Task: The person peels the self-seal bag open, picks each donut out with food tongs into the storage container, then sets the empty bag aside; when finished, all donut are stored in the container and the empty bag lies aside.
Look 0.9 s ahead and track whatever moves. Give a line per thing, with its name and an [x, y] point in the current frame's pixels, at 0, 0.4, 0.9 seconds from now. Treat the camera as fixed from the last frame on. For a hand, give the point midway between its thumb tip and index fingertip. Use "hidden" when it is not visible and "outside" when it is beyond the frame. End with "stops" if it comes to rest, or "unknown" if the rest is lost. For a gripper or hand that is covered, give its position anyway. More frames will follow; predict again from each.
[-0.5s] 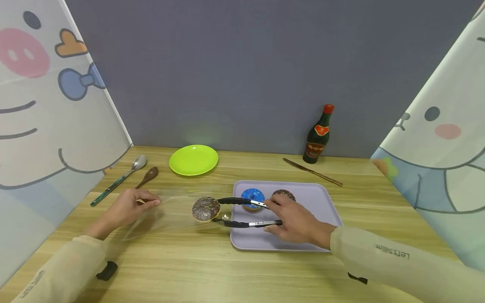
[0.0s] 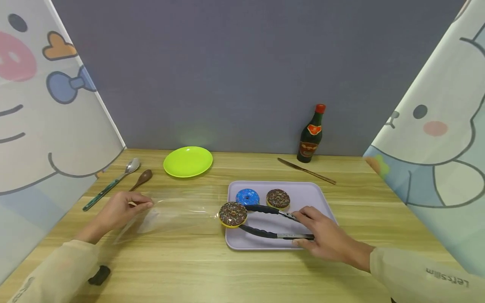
black and silver food tongs: [277, 224] [305, 229] [347, 230]
chocolate sprinkle donut: [233, 215] [258, 215] [301, 207]
right hand: [294, 231] [321, 240] [366, 247]

